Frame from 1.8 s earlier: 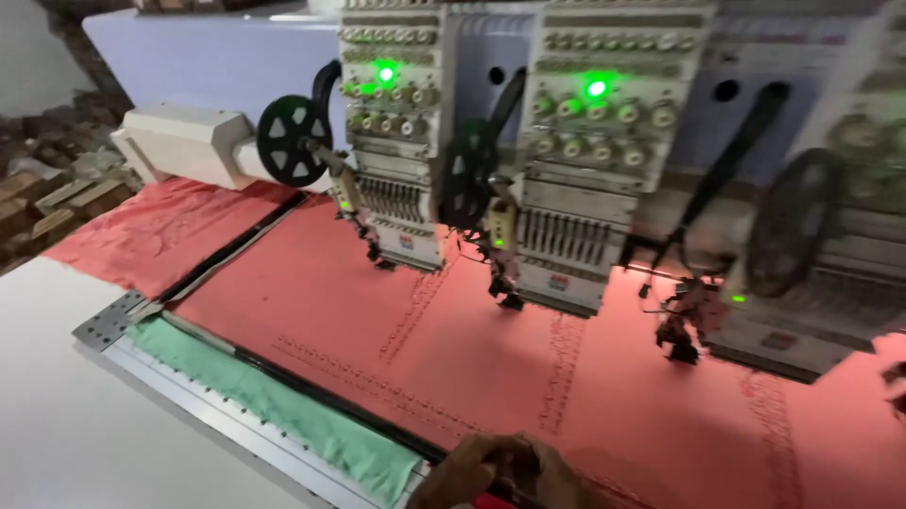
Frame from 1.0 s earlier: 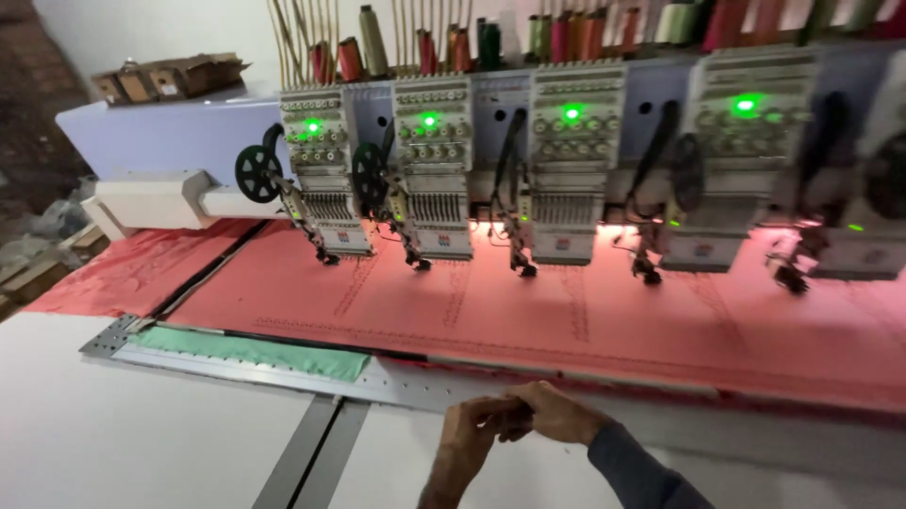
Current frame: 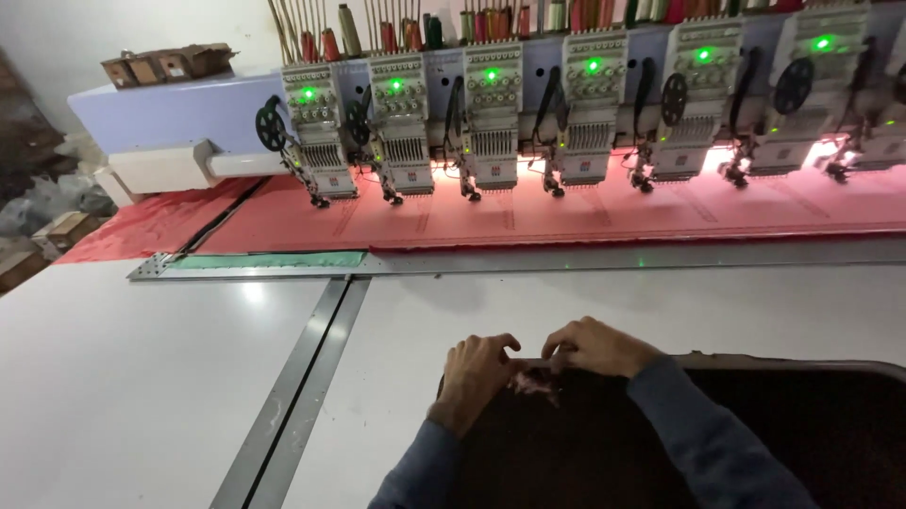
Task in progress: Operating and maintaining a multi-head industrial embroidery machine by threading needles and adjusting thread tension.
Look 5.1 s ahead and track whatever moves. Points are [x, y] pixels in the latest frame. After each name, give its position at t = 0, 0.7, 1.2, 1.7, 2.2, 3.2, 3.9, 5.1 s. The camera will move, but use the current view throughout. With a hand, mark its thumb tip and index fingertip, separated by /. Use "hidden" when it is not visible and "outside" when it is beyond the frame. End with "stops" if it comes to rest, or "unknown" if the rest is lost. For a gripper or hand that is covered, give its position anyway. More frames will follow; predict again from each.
left hand: [527, 362]/[516, 345] [553, 335]/[557, 335] [526, 312]/[527, 305] [454, 245]/[451, 241] [428, 239]/[429, 245] [422, 231]/[421, 237] [421, 242]/[420, 246] [418, 233]/[418, 238]
right hand: [557, 368]/[546, 359] [554, 337]/[544, 346] [528, 302]/[520, 297] [458, 241]/[453, 240] [441, 234]/[435, 235] [426, 217]/[428, 219] stops

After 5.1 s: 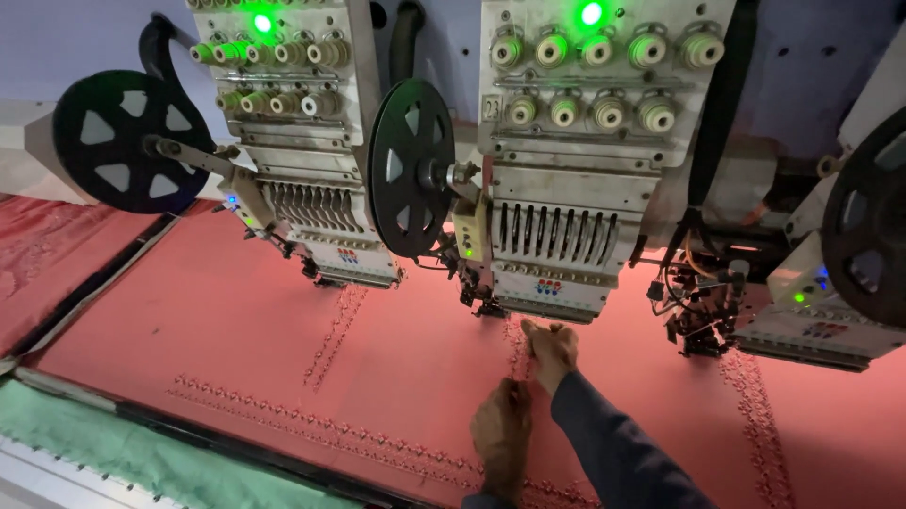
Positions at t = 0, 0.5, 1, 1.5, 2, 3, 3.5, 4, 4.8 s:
left hand: [522, 387]/[519, 395] [523, 367]/[533, 356] [513, 413]/[527, 412] [519, 421]/[531, 422] [559, 458]/[545, 448] [529, 463]/[521, 441] outside outside [498, 429]/[483, 426]
right hand: [529, 326]/[547, 330] [551, 422]/[564, 417] [524, 300]/[534, 306] [542, 317]/[559, 297] outside/[637, 506] outside outside/[631, 477] outside outside

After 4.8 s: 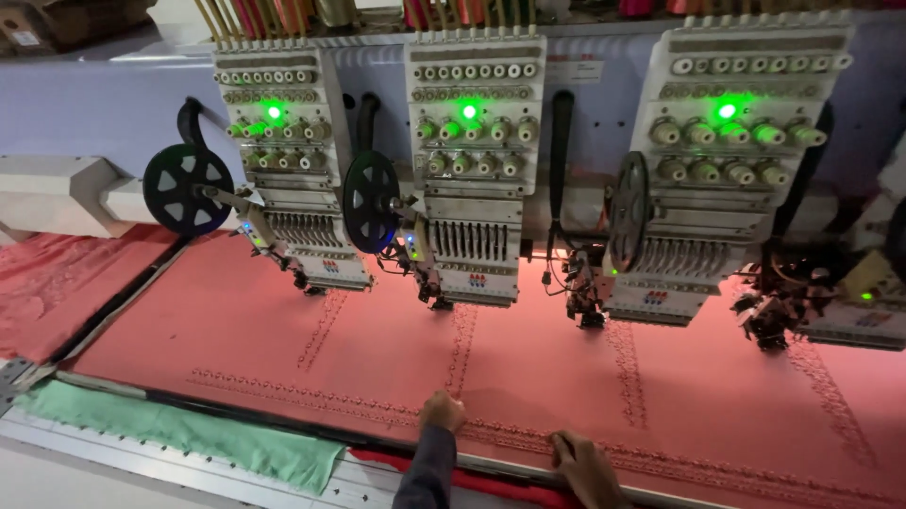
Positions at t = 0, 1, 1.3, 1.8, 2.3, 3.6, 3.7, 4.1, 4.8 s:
left hand: [456, 401]/[445, 401] [451, 402]/[454, 382] [453, 407]/[449, 372] [456, 399]/[453, 400] [441, 413]/[447, 415] [444, 401]/[445, 395] [448, 396]/[446, 393] [459, 410]/[462, 406] [542, 447]/[538, 413]
right hand: [554, 437]/[544, 444] [506, 428]/[496, 429] [505, 424]/[496, 425] [464, 406]/[457, 403] [464, 412]/[461, 417] [458, 396]/[451, 390] [459, 398]/[455, 391] [482, 405]/[481, 410] [544, 410]/[516, 400]

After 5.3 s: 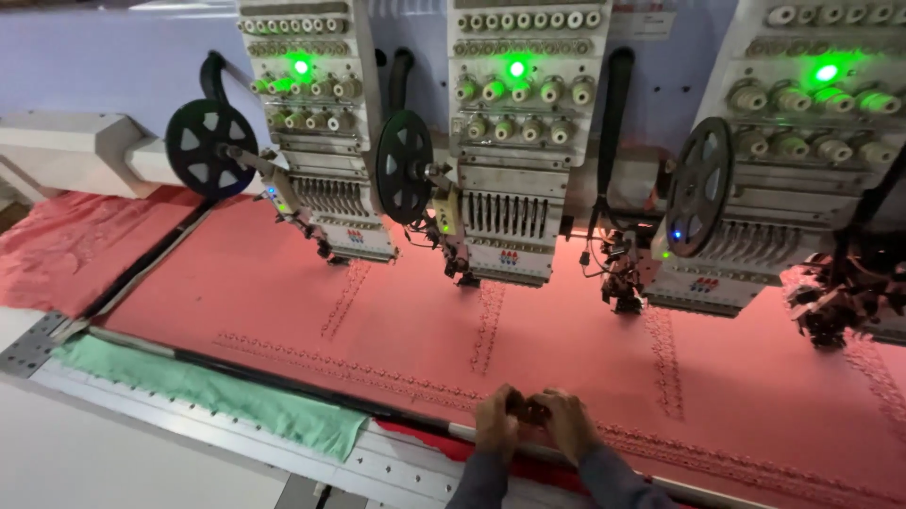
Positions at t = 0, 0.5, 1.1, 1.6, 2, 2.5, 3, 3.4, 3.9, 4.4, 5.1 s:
left hand: [524, 404]/[516, 385] [464, 395]/[466, 387] [446, 397]/[451, 401] [449, 414]/[443, 399] [450, 405]/[441, 398] [453, 406]/[453, 400] [546, 411]/[547, 403] [620, 435]/[620, 426] outside outside outside
right hand: [542, 411]/[524, 403] [530, 384]/[522, 381] [526, 411]/[520, 411] [508, 407]/[505, 409] [488, 401]/[479, 403] [466, 411]/[464, 395] [550, 409]/[537, 409] [630, 455]/[613, 444] outside outside outside

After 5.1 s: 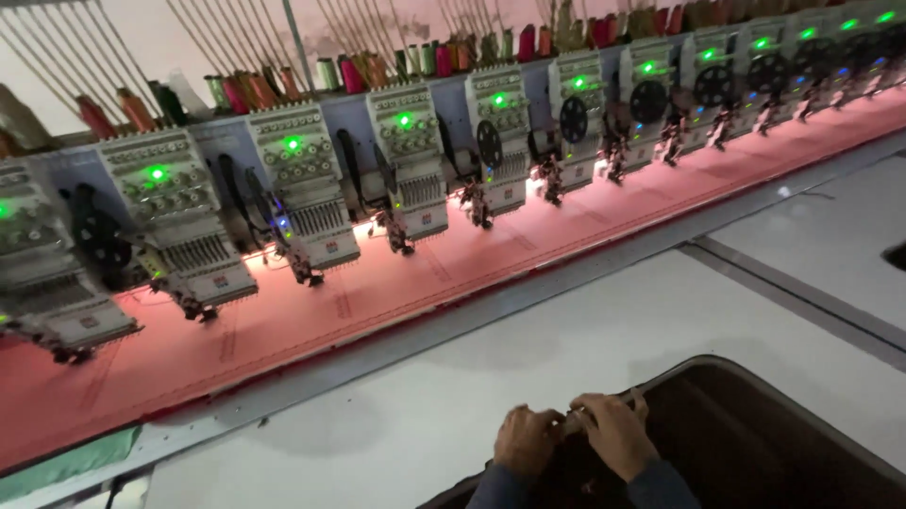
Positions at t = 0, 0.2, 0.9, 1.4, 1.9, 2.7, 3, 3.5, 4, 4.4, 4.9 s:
left hand: [556, 434]/[562, 424] [531, 415]/[544, 414] [473, 325]/[482, 316] [461, 261]/[462, 261] [437, 219]/[438, 216] [417, 159]/[413, 151] [414, 160]/[409, 147] [404, 170]/[403, 164] [403, 169]/[405, 165] [408, 147]/[409, 144] [406, 145]/[406, 140]
right hand: [577, 419]/[569, 412] [550, 409]/[539, 409] [483, 317]/[472, 316] [458, 251]/[456, 255] [441, 187]/[439, 191] [422, 152]/[424, 146] [422, 142]/[424, 146] [415, 147]/[426, 153] [414, 147]/[424, 153] [417, 137]/[418, 134] [420, 133]/[422, 138]

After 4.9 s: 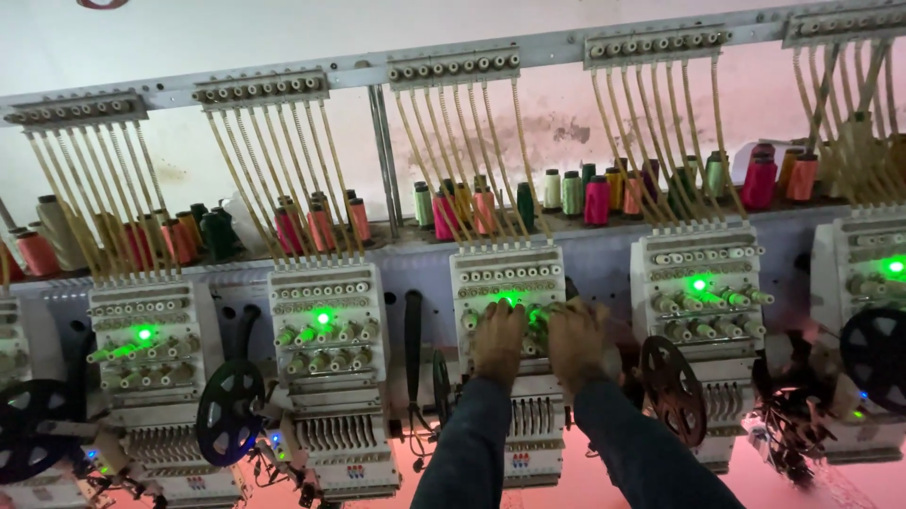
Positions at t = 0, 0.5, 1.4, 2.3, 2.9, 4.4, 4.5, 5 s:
left hand: [515, 322]/[517, 314] [496, 331]/[497, 319] [500, 330]/[500, 321] [536, 327]/[540, 329] [532, 329]/[539, 320] [532, 319]/[530, 323] [532, 319]/[531, 325] [534, 335]/[524, 319]
right hand: [542, 313]/[543, 320] [526, 315]/[524, 321] [548, 310]/[542, 323] [551, 355]/[551, 348] [543, 360]/[552, 352] [545, 365]/[556, 351] [545, 364]/[554, 354] [563, 299]/[566, 298]

